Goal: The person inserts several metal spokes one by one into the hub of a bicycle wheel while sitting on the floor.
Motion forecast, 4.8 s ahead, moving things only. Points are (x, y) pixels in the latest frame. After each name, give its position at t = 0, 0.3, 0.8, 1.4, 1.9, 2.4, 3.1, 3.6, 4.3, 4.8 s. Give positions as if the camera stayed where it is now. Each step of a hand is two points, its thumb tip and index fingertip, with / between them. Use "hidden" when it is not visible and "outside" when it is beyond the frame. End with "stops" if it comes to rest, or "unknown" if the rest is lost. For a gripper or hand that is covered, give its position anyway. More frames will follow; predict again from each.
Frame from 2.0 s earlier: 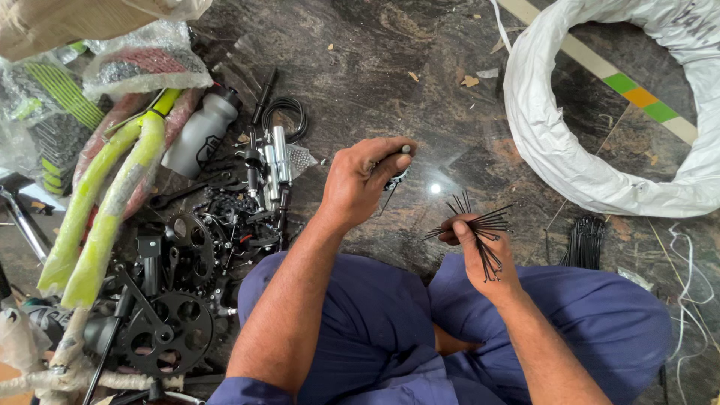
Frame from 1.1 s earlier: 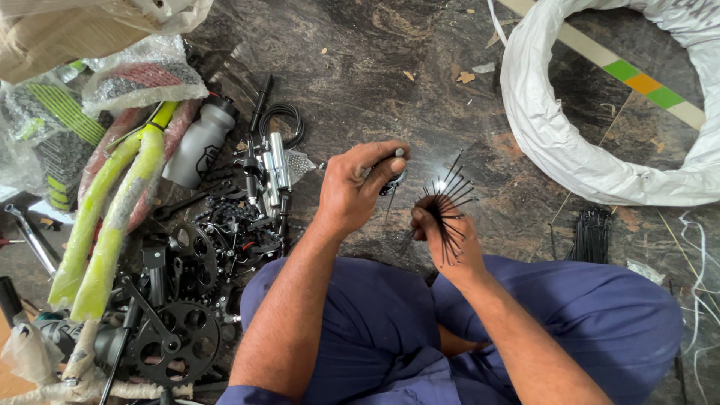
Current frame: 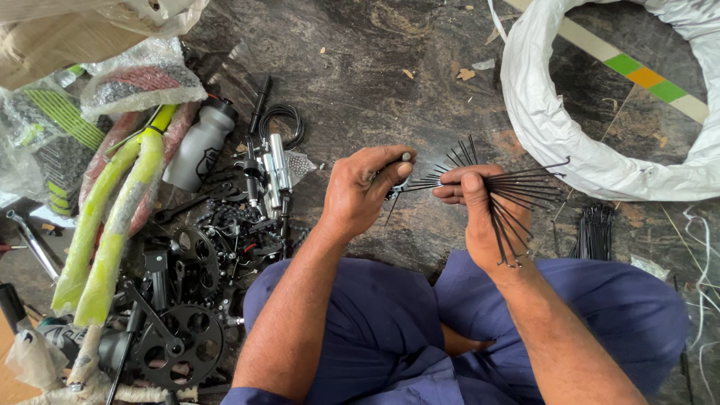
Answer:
bunch of black spokes: (486, 185) (485, 188) (497, 169) (516, 176) (516, 159) (509, 166) (499, 172) (505, 157) stops
left hand: (411, 167)/(410, 151) (411, 168)/(409, 152) (413, 168)/(414, 150) (408, 164)/(413, 146) (407, 164)/(414, 149) (402, 160)/(410, 146) stops
right hand: (471, 176)/(453, 177) (469, 173)/(455, 176) (483, 158)/(467, 161) (497, 169)/(480, 170) (504, 146)/(482, 150) (489, 159)/(475, 155) (467, 162)/(464, 158) (483, 145)/(469, 141) (493, 146)/(475, 142) (486, 143)/(468, 144)

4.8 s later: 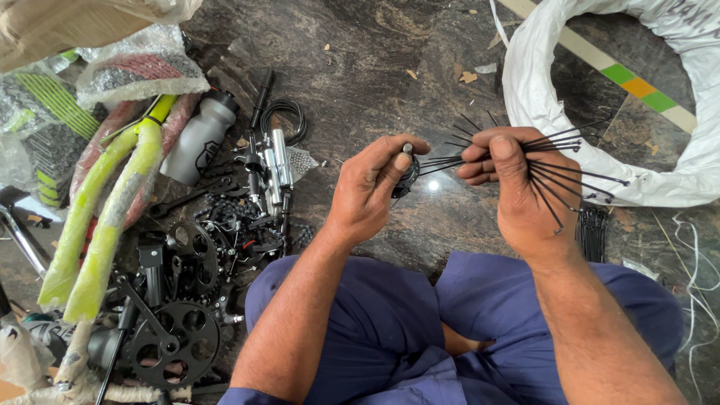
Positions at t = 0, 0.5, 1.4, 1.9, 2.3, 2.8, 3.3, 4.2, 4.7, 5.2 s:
bunch of black spokes: (520, 154) (487, 171) (511, 150) (478, 177) (500, 181) (525, 156) (501, 172) (479, 167) (572, 134) (534, 129)
right hand: (500, 142)/(479, 143) (462, 164)/(457, 153) (498, 135)/(472, 147) (466, 172)/(451, 174) (486, 173)/(473, 178) (512, 146)/(495, 145) (474, 161)/(460, 152) (464, 168)/(451, 151) (555, 123)/(520, 124) (514, 115)/(484, 119)

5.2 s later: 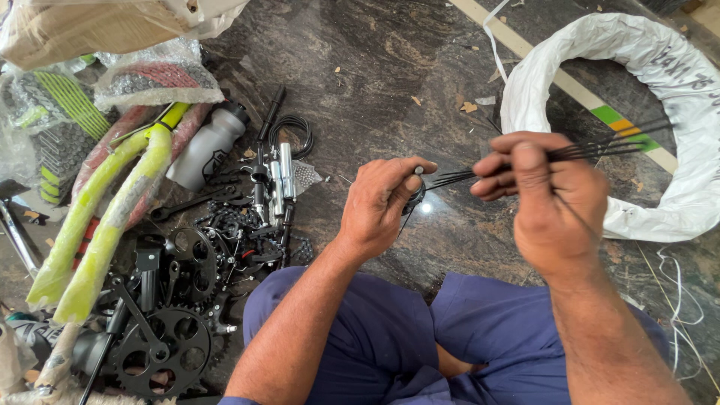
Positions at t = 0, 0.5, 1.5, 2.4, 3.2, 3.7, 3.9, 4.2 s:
bunch of black spokes: (540, 159) (569, 144) (572, 147) (554, 158) (476, 197) (569, 157) (550, 155) (492, 168)
right hand: (524, 145)/(493, 147) (568, 130)/(521, 149) (562, 132)/(526, 134) (544, 148)/(511, 140) (459, 181)/(445, 155) (545, 147)/(512, 148) (524, 148)/(494, 145) (458, 163)/(449, 149)

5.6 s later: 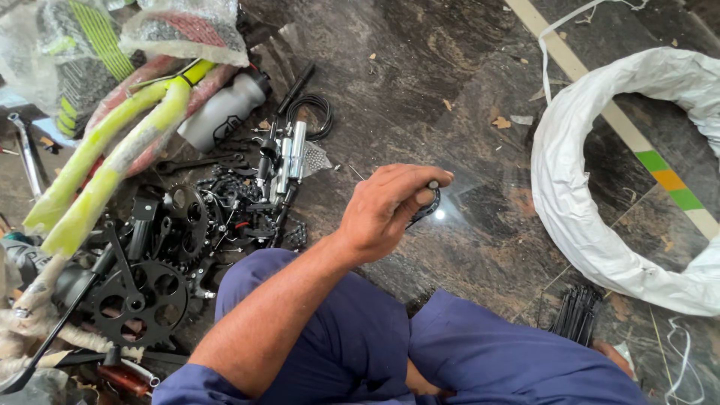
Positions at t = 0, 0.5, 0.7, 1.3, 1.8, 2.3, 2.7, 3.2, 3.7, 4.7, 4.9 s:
black bicycle wheel hub: (428, 199) (434, 203) (435, 205) (437, 202) (436, 207) (435, 210) (435, 209) (437, 215) (438, 217) (444, 223) (476, 260)
bunch of black spokes: hidden (655, 364) outside (503, 239) (539, 240) (606, 233) (561, 227) (614, 213) (543, 226) (536, 227) (544, 225)
left hand: (437, 197)/(445, 178) (444, 197)/(453, 180) (444, 199)/(454, 182) (443, 196)/(451, 178) (447, 204)/(457, 186) (444, 204)/(454, 187) (445, 205)/(455, 190) (447, 209)/(460, 193) (448, 211)/(461, 196) (456, 216)/(466, 201) (487, 252)/(499, 234)
right hand: (599, 295)/(599, 295) (643, 371)/(636, 362) outside (501, 232)/(496, 227) (537, 234)/(532, 226) (614, 223)/(569, 215) (560, 211)/(532, 208) (616, 201)/(581, 205) (511, 201)/(504, 202) (499, 220)/(494, 215) (434, 262)/(452, 237)

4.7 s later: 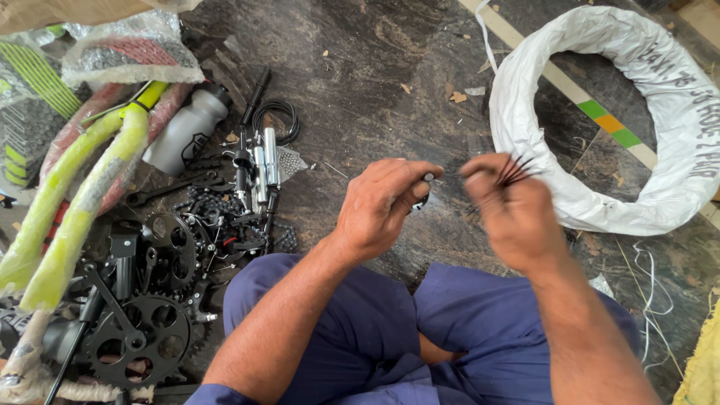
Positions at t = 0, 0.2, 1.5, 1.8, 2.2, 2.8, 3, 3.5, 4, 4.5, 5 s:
black bicycle wheel hub: (421, 192) (457, 218) (523, 158) (464, 186) (423, 180) (397, 198) (411, 214) (413, 216) (407, 212) (400, 206) (397, 197)
bunch of black spokes: (503, 180) (510, 177) (540, 162) (500, 177) (520, 186) (591, 233) (574, 231) (550, 222) (514, 214) (541, 200) (574, 173)
left hand: (430, 183)/(437, 167) (466, 208)/(472, 189) (494, 213)/(468, 210) (468, 192)/(405, 178) (385, 160)/(362, 173) (359, 180)/(348, 185) (375, 189)/(358, 197) (374, 193)/(364, 198) (371, 193)/(358, 191) (372, 183)/(348, 192) (367, 180)/(345, 185)
right hand: (470, 180)/(464, 178) (418, 235)/(429, 209) (517, 170)/(523, 151) (469, 196)/(478, 175) (511, 183)/(500, 180) (595, 235)/(562, 218) (582, 233)/(549, 216) (548, 225)/(521, 211) (473, 227)/(468, 197) (515, 194)/(495, 186) (551, 167)/(522, 161)

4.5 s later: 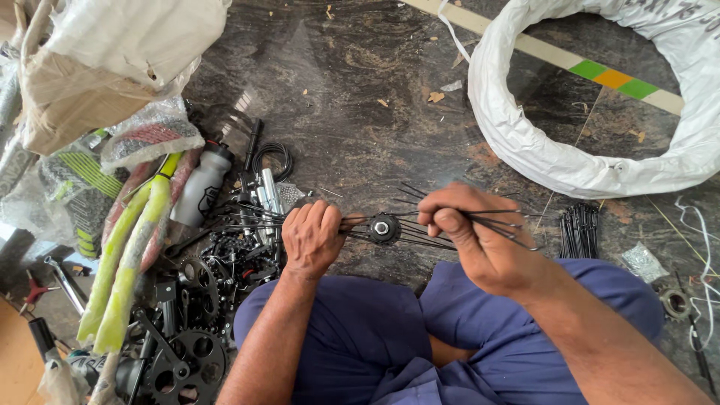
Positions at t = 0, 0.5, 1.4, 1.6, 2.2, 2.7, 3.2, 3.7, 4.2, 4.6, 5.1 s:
black bicycle wheel hub: (384, 230) (380, 221) (381, 218) (381, 221) (381, 221) (381, 218) (378, 218) (366, 218) (360, 219) stops
bunch of black spokes: (467, 214) (486, 185) (480, 171) (471, 175) (406, 197) (431, 174) hidden hidden hidden hidden hidden
bunch of black spokes: hidden hidden hidden hidden hidden hidden hidden hidden (620, 259) outside (597, 194)
left hand: (355, 213)/(331, 226) (349, 210)/(328, 220) (348, 211)/(329, 217) (349, 214)/(329, 218) (349, 213)/(330, 216) (345, 216)/(330, 217) (343, 214)/(326, 218) (319, 213)/(313, 221) (316, 208)/(308, 222) (323, 210)/(311, 219) (318, 211)/(309, 215)
right hand: (437, 213)/(424, 207) (457, 185)/(442, 181) (451, 164)/(437, 165) (450, 165)/(436, 169) (365, 194)/(385, 185) (410, 164)/(397, 171) (469, 156)/(462, 143) (602, 257)/(615, 257) (611, 270)/(618, 270) (691, 215)/(692, 206) (601, 190)/(592, 187)

